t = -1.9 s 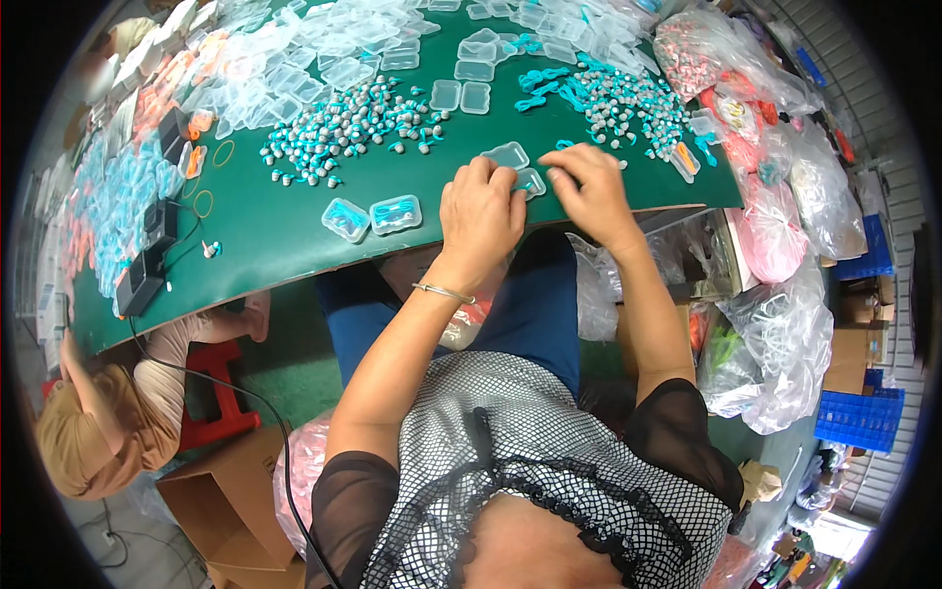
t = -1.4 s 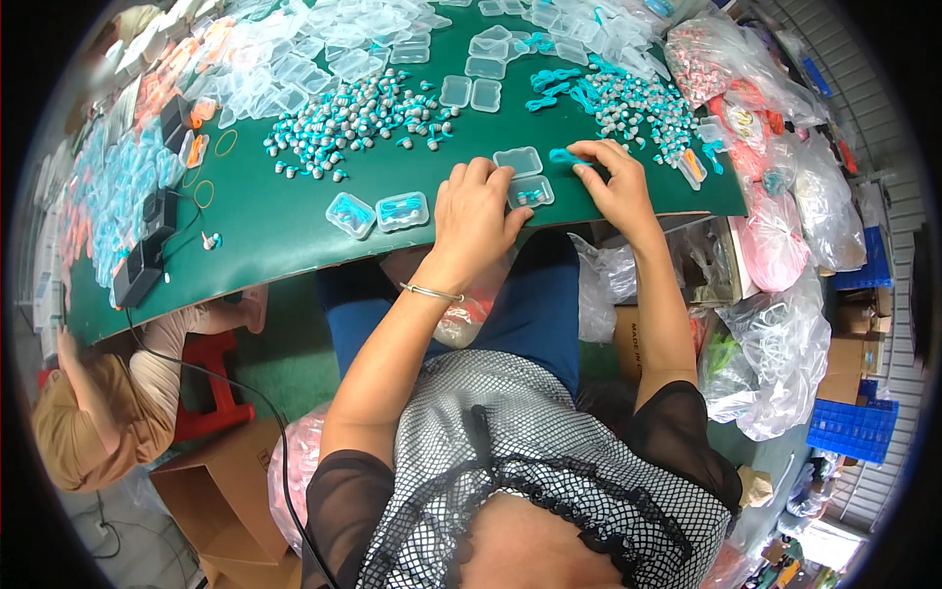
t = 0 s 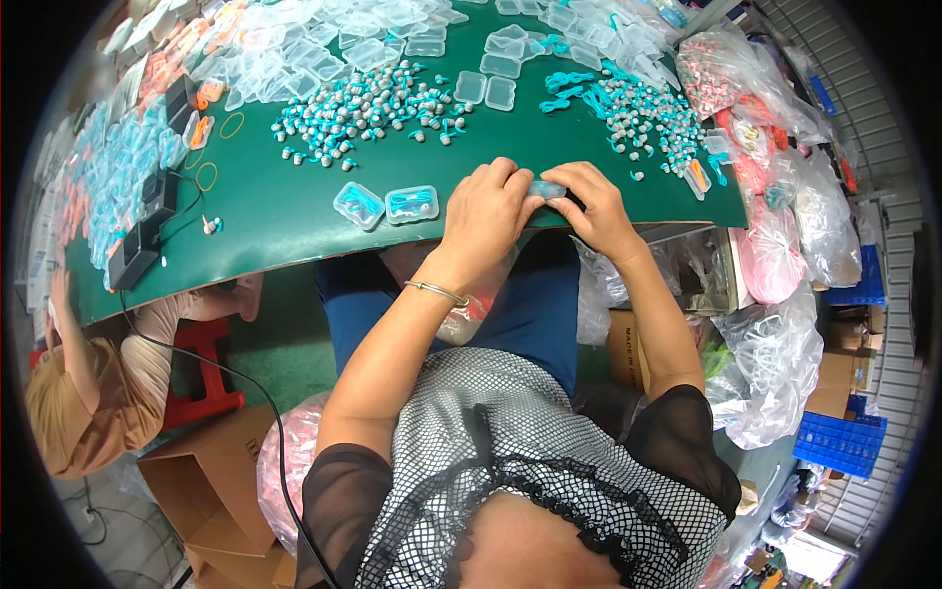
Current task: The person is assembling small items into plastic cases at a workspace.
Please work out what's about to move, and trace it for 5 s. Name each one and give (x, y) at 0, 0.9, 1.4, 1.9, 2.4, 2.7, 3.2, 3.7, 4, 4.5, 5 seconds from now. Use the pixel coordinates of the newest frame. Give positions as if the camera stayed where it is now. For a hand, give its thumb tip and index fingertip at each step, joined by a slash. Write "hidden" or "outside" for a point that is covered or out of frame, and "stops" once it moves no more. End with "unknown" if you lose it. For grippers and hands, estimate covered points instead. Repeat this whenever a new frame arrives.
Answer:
clear hinged plastic case: (542, 188) (477, 195) stops
clear hinged plastic case: (486, 90) (523, 138) (521, 152) (527, 148) (525, 149) (525, 149) (529, 147) (530, 152) (532, 156) (533, 158) (543, 171)
teal nose clip: (545, 188) (486, 187) (486, 187) hidden hidden hidden hidden hidden hidden hidden hidden
teal nose clip: hidden hidden hidden hidden hidden hidden (553, 105) (549, 127) (536, 155) (536, 168) (544, 171)
left hand: (534, 200)/(531, 178) (451, 142)/(441, 136) (479, 154)/(475, 140) (523, 169)/(517, 162) (523, 179)/(514, 165) (522, 185)/(516, 165) (523, 185)/(518, 157) (527, 188)/(516, 154) (524, 191)/(516, 156) (523, 194)/(517, 160) (528, 184)/(529, 155)
right hand: (551, 202)/(548, 179) (527, 179)/(529, 166) (623, 150)/(624, 142) (546, 167)/(549, 164) (542, 164)/(547, 163) (544, 165)/(546, 163) (567, 124)/(564, 120) (560, 133)/(561, 122) (554, 162)/(555, 153) (547, 140)/(541, 121) (548, 186)/(548, 162)

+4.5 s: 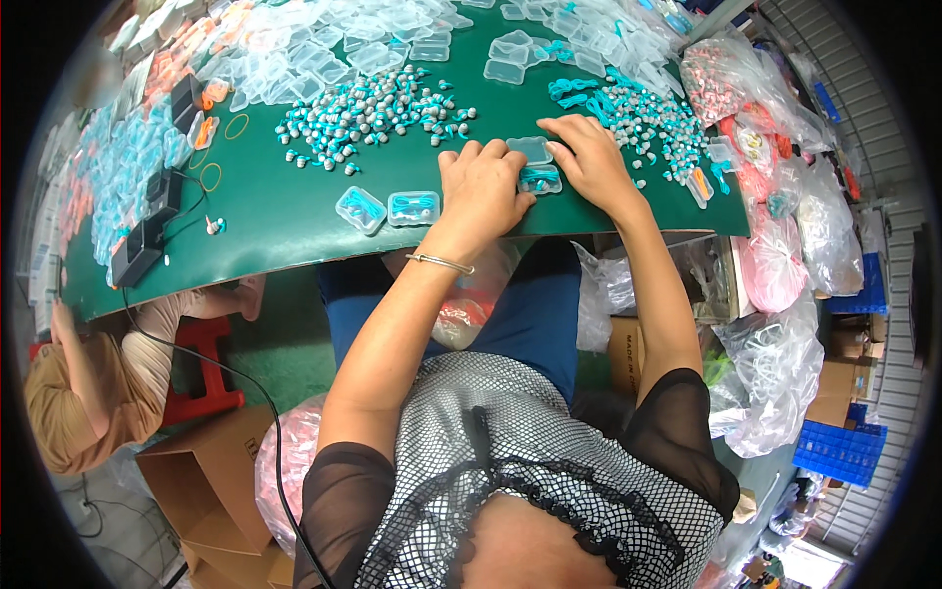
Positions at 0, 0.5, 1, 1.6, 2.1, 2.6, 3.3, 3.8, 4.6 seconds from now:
clear hinged plastic case: (536, 165) (545, 178) (516, 176) (514, 193) stops
clear hinged plastic case: (506, 62) (506, 62) (506, 62) (539, 112) (555, 168) stops
teal nose clip: (539, 175) (546, 178) (532, 183) (514, 190) stops
left hand: (525, 201)/(520, 166) (530, 191)/(531, 162) (508, 190)/(504, 173) (468, 156)/(472, 137) (476, 144)/(473, 141) (502, 156)/(503, 146) (545, 178)/(542, 174) (546, 190)/(543, 165) (546, 194)/(544, 162)
right hand: (550, 147)/(544, 128) (550, 193)/(550, 169) (521, 111)/(516, 87) (536, 123)/(533, 99) (593, 159)/(595, 152) (617, 145)/(620, 139) (564, 182)/(570, 178) (571, 182)/(579, 179) (598, 146)/(599, 138)

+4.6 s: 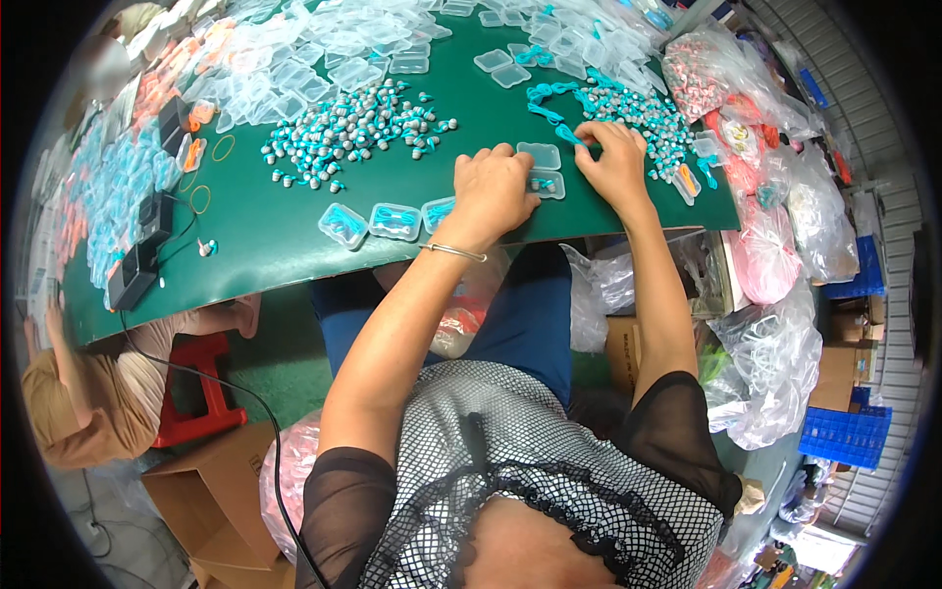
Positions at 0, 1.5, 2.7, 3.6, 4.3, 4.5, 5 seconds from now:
clear plastic case with teal items: (343, 225) (343, 225) hidden (423, 309) hidden hidden hidden
clear plastic case with teal items: (395, 221) (395, 221) hidden (427, 307) hidden hidden hidden
clear hinged plastic case: (439, 215) (439, 215) (394, 224) (425, 303) hidden hidden hidden
clear hinged plastic case: (496, 200) (496, 200) (496, 200) (485, 312) hidden hidden hidden
clear hinged plastic case: (542, 171) (542, 175) (499, 177) (483, 304) hidden hidden hidden
teal nose clip: (567, 134) (542, 181) (499, 173) (483, 303) hidden hidden hidden
left hand: (530, 199)/(526, 167) (532, 197)/(527, 150) (414, 239)/(396, 204) (447, 320)/(432, 275) (451, 272)/(444, 263) (452, 273)/(443, 263) (468, 304)/(478, 300)
right hand: (579, 147)/(580, 139) (556, 168)/(556, 149) (489, 199)/(497, 161) (459, 328)/(467, 283) (458, 293)/(455, 273) (458, 292)/(452, 272) (474, 314)/(471, 304)

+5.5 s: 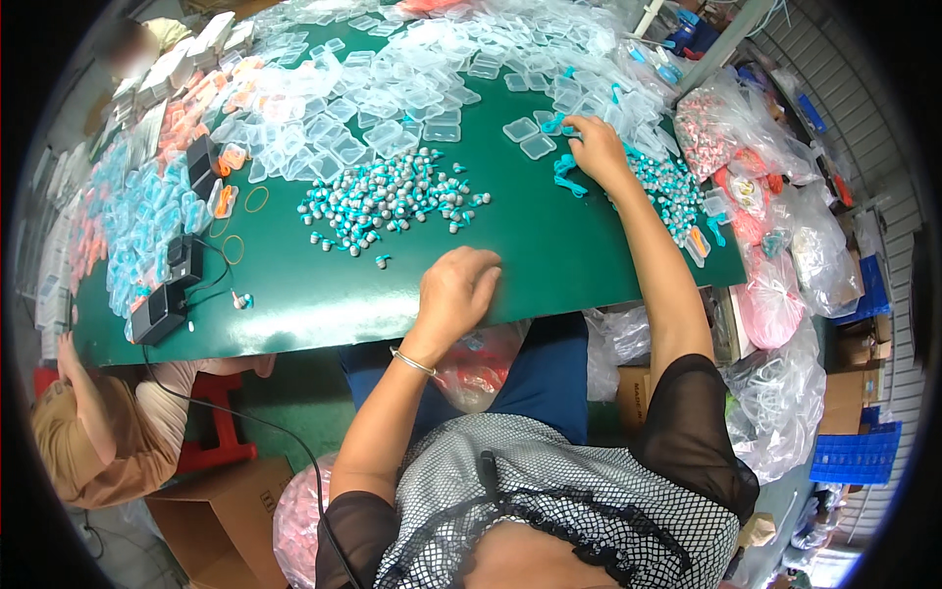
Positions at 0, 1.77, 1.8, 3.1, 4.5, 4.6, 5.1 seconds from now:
clear hinged plastic case: (528, 137) (494, 224) (496, 230) (500, 244) (518, 259) stops
clear hinged plastic case: (556, 124) (536, 211) stops
teal and grey earplug: hidden (459, 260) (460, 262) (469, 269) (528, 282) stops
left hand: (491, 272)/(493, 261) (454, 259)/(452, 253) (454, 262)/(453, 256) (466, 270)/(459, 261) (520, 287)/(508, 272) (521, 291)/(508, 271) (519, 297)/(510, 264)
right hand: (570, 139)/(561, 123) (511, 245)/(511, 240) (513, 250)/(514, 246) (487, 277)/(486, 266) (540, 270)/(542, 267) (552, 235)/(550, 227) (545, 205)/(538, 196)

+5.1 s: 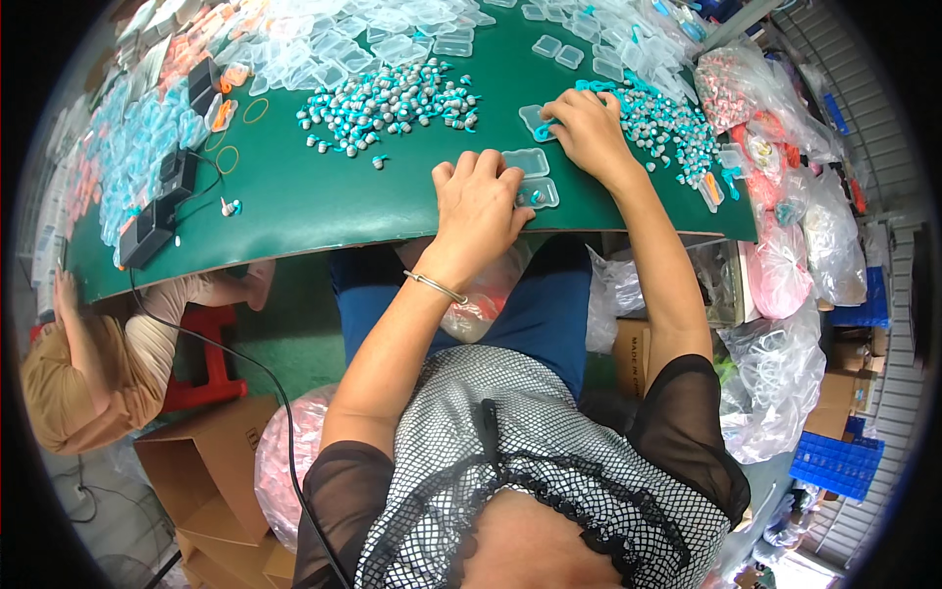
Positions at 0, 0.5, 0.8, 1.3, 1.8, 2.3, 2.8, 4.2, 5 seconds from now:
clear hinged plastic case: (531, 178) (532, 179) (530, 177) (537, 183) (549, 199) (534, 207) stops
clear hinged plastic case: (536, 119) (536, 119) (536, 119) (536, 119) (536, 119) (555, 125) (549, 148) stops
teal nose clip: (545, 130) (538, 183) (529, 186) (537, 188) (548, 199) (535, 204) stops
left hand: (524, 213)/(517, 177) (524, 215)/(519, 178) (526, 216)/(520, 177) (531, 208)/(522, 162) (535, 210)/(528, 193) (518, 223)/(522, 189) (480, 185)/(479, 173) (522, 170)/(528, 160) (522, 173)/(529, 163)
right hand: (557, 127)/(551, 117) (556, 176)/(554, 167) (545, 189)/(544, 180) (549, 171)/(555, 150) (550, 211)/(549, 193) (572, 147)/(577, 143) (547, 159)/(551, 157) (542, 157)/(546, 145) (552, 155)/(552, 145)

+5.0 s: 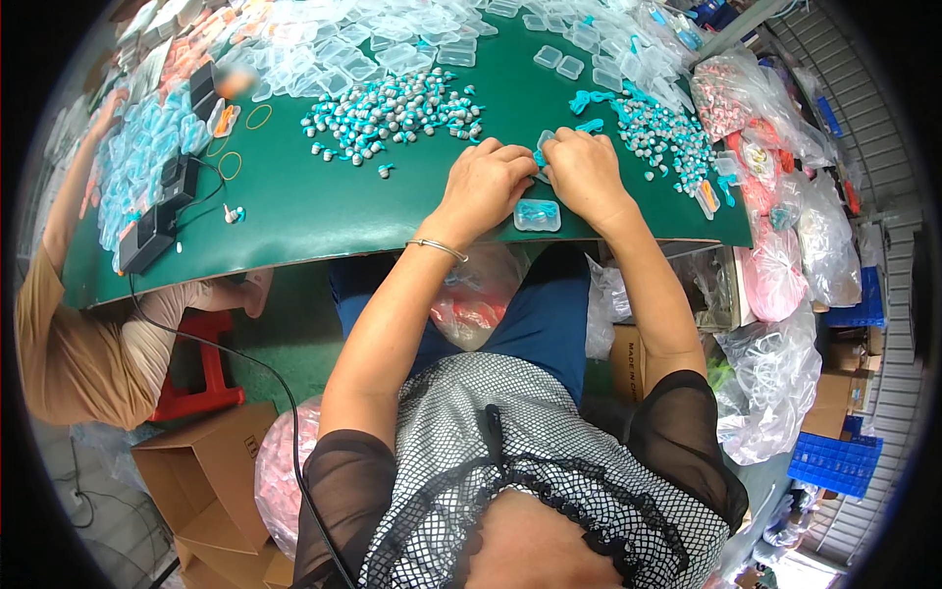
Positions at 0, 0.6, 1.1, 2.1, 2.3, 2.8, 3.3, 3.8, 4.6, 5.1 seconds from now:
clear hinged plastic case: (545, 156) (547, 160) (547, 160) (544, 159) (543, 159) (543, 160) (543, 159) (545, 164) (475, 195) (471, 205)
clear hinged plastic case: (559, 62) (559, 62) (559, 62) (559, 62) (559, 62) (559, 62) (559, 62) (559, 62) (557, 63) (541, 131)
teal and grey earplug: hidden hidden (516, 166) (539, 172) (541, 174) (541, 175) (543, 174) hidden hidden hidden
left hand: (524, 182)/(530, 172) (507, 173)/(508, 164) (509, 169)/(511, 160) (526, 170)/(533, 150) (529, 176)/(533, 152) (532, 185)/(533, 163) (527, 183)/(529, 159) (528, 178)/(536, 148) (459, 212)/(463, 183) (395, 174)/(394, 162)
right hand: (552, 164)/(552, 154) (646, 175)/(649, 172) (614, 190)/(617, 185) (554, 175)/(555, 174) (552, 179)/(554, 175) (552, 178)/(551, 172) (564, 146)/(563, 128) (561, 176)/(555, 157) (558, 77)/(565, 55) (553, 133)/(560, 114)

